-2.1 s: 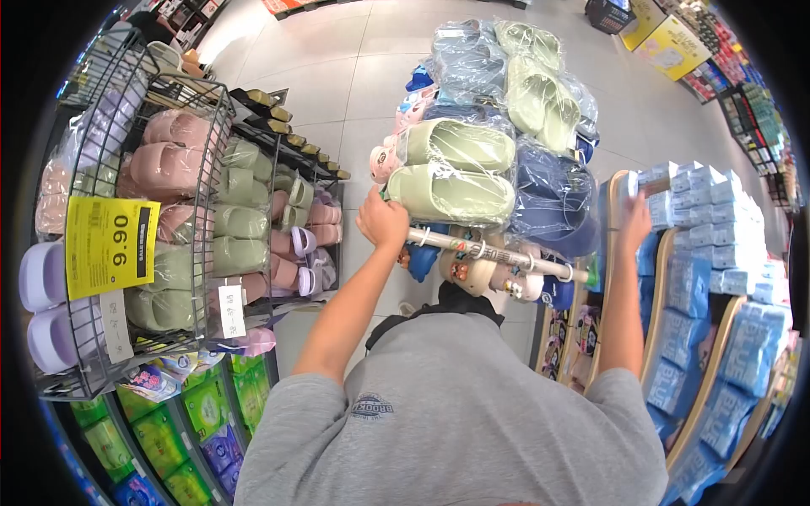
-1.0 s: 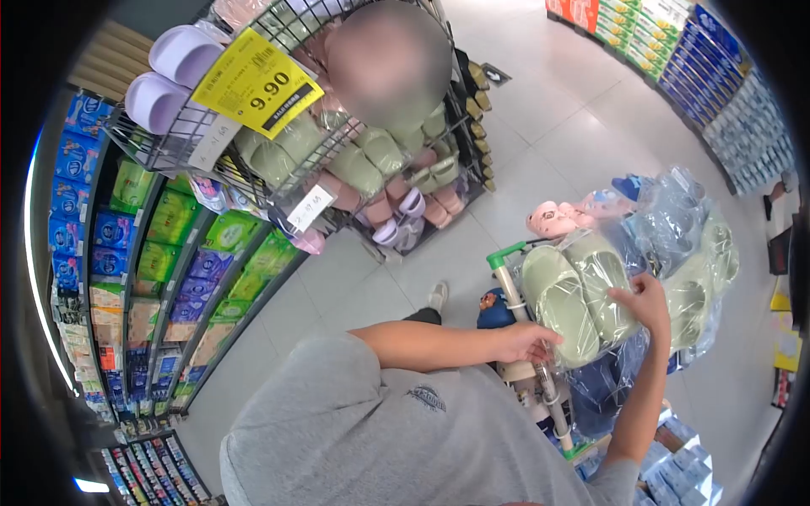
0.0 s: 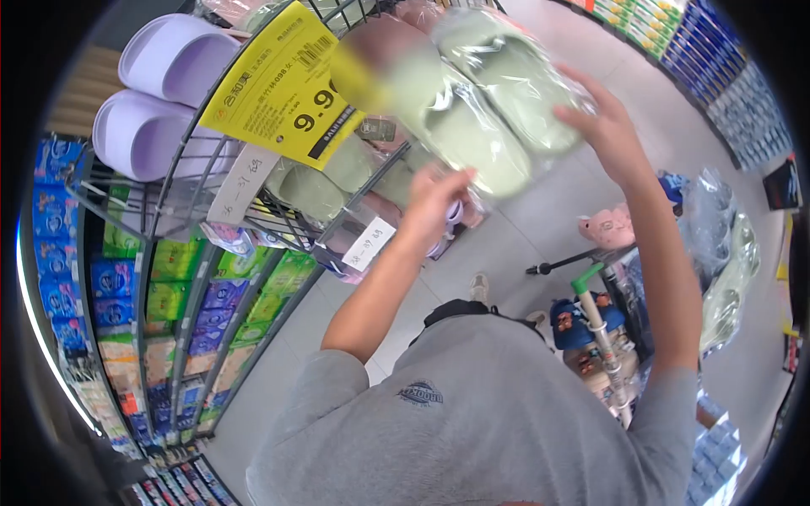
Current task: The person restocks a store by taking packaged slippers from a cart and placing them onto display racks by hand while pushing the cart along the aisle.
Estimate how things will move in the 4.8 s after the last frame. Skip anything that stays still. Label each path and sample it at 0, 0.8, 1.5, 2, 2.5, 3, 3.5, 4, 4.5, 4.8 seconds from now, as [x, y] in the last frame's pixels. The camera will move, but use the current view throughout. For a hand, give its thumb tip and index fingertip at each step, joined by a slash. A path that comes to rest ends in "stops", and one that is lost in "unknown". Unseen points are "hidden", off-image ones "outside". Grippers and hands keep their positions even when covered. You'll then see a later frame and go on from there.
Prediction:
bagged pair of light green slippers: [487, 108] [394, 60] [403, 77] stops
bagged pair of light green slippers: [721, 310] [721, 310] [721, 310] [721, 310] [722, 315] [725, 317] [761, 281] [639, 92] outside outside
left hand: [469, 170]/[468, 162] [361, 130]/[356, 128] [373, 143]/[367, 146] [612, 261]/[622, 249] [718, 305]/[717, 278] [720, 311]/[717, 296] [730, 301]/[737, 270] [592, 157]/[576, 105] unknown
right hand: [559, 112]/[555, 71] [418, 71]/[419, 42] [470, 160]/[483, 128] [711, 356]/[710, 350] [715, 342]/[714, 348] [713, 343]/[709, 348] [736, 320]/[740, 306] [685, 186]/[695, 145] unknown

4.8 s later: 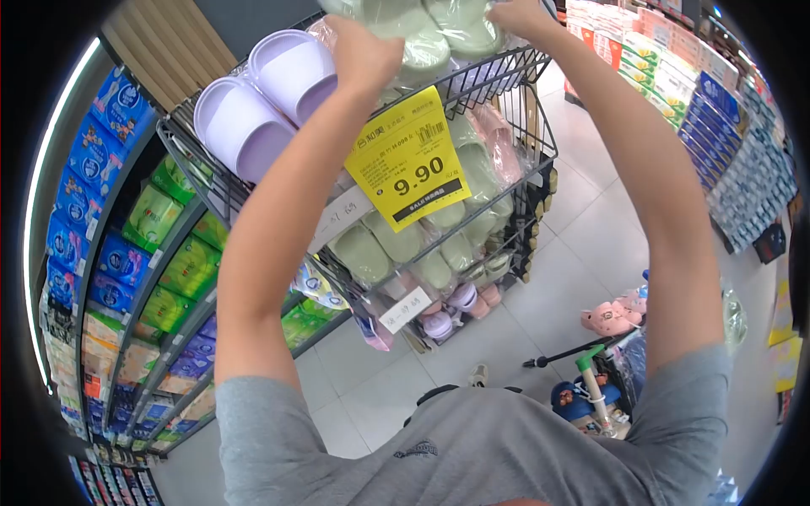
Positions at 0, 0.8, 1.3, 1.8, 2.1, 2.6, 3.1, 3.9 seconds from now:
shopping cart loaded with slippers: [639, 367] [639, 367] [639, 367] [659, 379] [660, 375] [657, 367] [664, 342] [673, 289]
bagged pair of light green slippers: [430, 28] [408, 50] stops
left hand: [397, 33]/[339, 15] [460, 46]/[431, 37] [610, 355]/[612, 344] [603, 378]/[593, 375] [604, 381]/[595, 380] [603, 390]/[593, 391] [623, 403]/[614, 404] [599, 345]/[593, 345]
right hand: [494, 8]/outside [484, 82]/[505, 81] [699, 401]/[699, 397] [636, 502]/[634, 500] [642, 499]/[641, 498] [660, 485]/[658, 485] [701, 442]/[696, 444] [688, 375]/[699, 380]

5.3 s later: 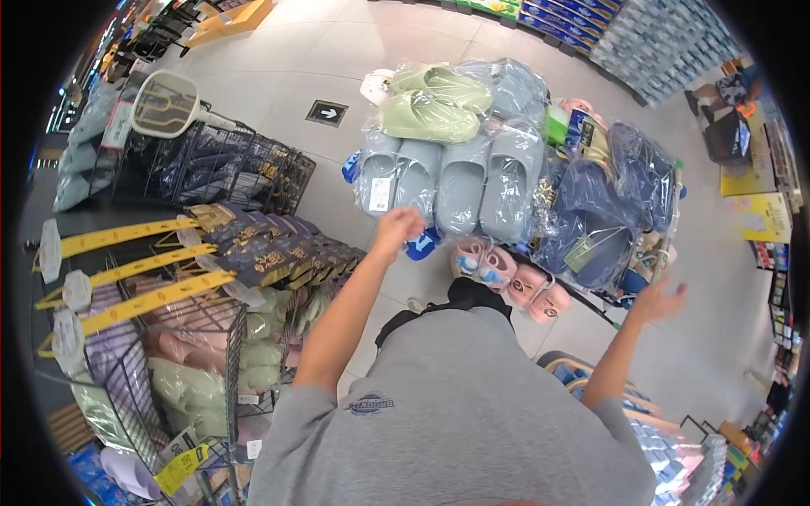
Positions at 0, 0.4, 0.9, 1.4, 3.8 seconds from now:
bagged pair of light green slippers: [434, 104] [433, 98] [428, 102] [405, 100] hidden
left hand: [414, 212]/[418, 213] [445, 129]/[441, 140] [436, 128]/[436, 135] [391, 132]/[392, 137] [124, 439]/[119, 428]
right hand: [668, 275]/[684, 285] [478, 78]/[487, 63] [458, 88]/[466, 81] [482, 90]/[481, 84] [147, 455]/[136, 426]

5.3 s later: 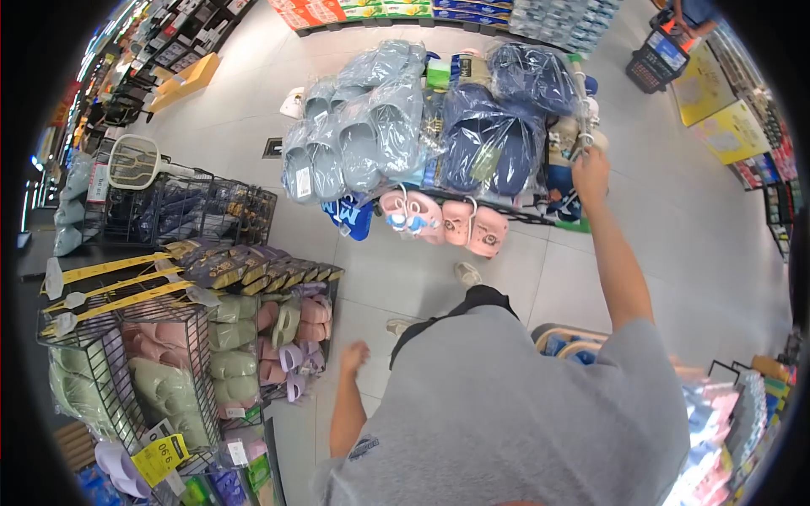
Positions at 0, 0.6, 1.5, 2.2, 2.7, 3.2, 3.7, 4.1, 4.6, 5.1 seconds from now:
shopping cart loaded with slippers: [443, 139] [441, 140] [428, 119] [415, 118] [390, 118] [361, 108] [352, 97] [347, 92] [353, 86] [351, 67]
left hand: [362, 343]/[366, 344] [414, 340]/[414, 339] [538, 190]/[528, 189] [494, 172]/[496, 179] [458, 151]/[457, 152] [428, 147]/[413, 160] [446, 120]/[436, 130] [463, 95]/[460, 107] [467, 69]/[476, 76] [473, 37]/[481, 43]
right hand: [582, 157]/[588, 149] [577, 154]/[578, 148] [571, 117]/[568, 113] [531, 43]/[529, 51] [493, 32]/[502, 45] [453, 14]/[464, 26] outside/[436, 11] outside/[423, 3] outside outside

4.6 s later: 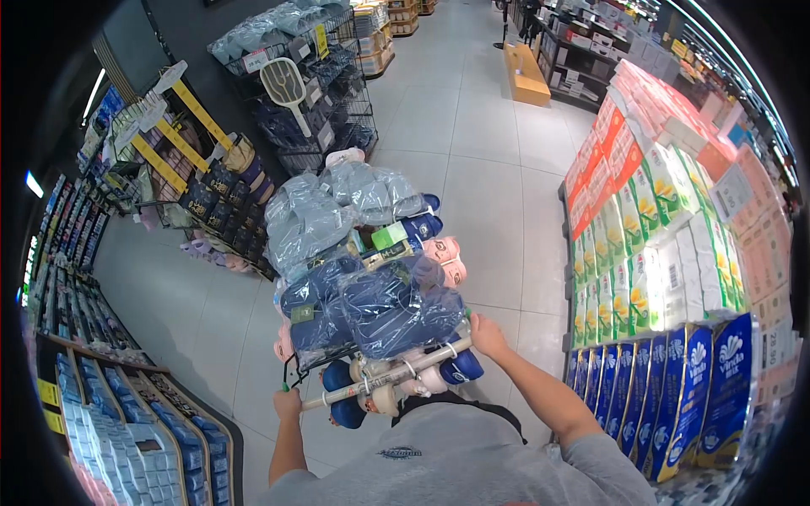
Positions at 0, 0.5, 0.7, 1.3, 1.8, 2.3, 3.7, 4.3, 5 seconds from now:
shopping cart loaded with slippers: [361, 272] [370, 268] [371, 271] [379, 280] [382, 284] [370, 276] [351, 225] [346, 225] [343, 225]
left hand: [296, 390]/[294, 398] [334, 405]/[332, 412] [354, 414]/[354, 423] [416, 423]/[419, 430] [467, 392]/[466, 397] [479, 356]/[474, 358] [464, 194]/[461, 200] [449, 176]/[452, 177] [447, 170]/[449, 180]
right hand: [473, 314]/[475, 324] [500, 290]/[502, 300] [515, 279]/[514, 290] [521, 240]/[520, 253] [494, 204]/[496, 218] [468, 164]/[475, 176] [444, 129]/[443, 131] [436, 143]/[434, 139] [432, 154]/[434, 148]

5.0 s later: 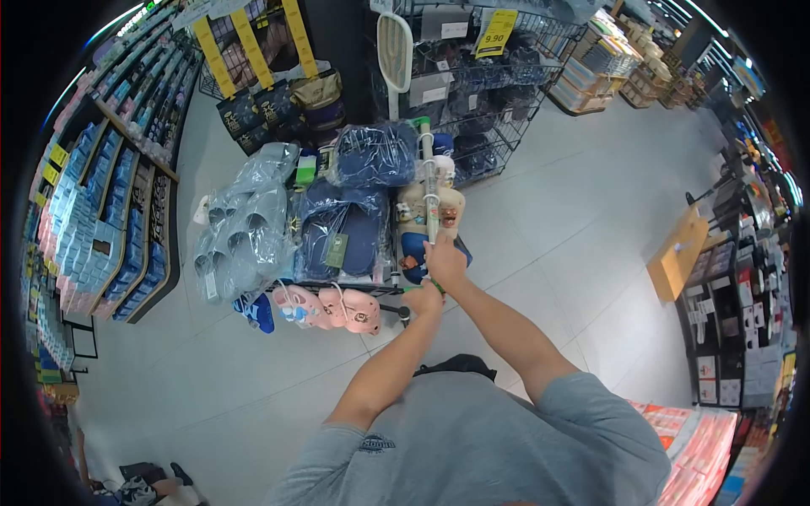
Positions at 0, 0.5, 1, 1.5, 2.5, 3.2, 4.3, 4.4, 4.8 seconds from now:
shopping cart loaded with slippers: [323, 221] [323, 222] [326, 225] [326, 202] stops
bagged pair of navy blue slippers: [376, 154] [376, 154] [376, 154] [376, 154] [381, 151] [433, 120] [548, 80] [547, 73] [539, 58]
left hand: [426, 277]/[422, 288] [417, 288]/[415, 295] [406, 282]/[408, 293] [372, 176]/[357, 169] [348, 149]/[333, 147] [418, 138]/[404, 121] [544, 80]/[535, 77] [543, 74]/[535, 73] [533, 52]/[528, 52]
right hand: [424, 245]/[438, 240] [419, 254]/[437, 246] [462, 203]/[458, 198] [436, 169]/[432, 160] [413, 159]/[417, 161] [467, 145]/[464, 136] [574, 89]/[570, 90] [573, 81]/[569, 82] [556, 50]/[555, 53]

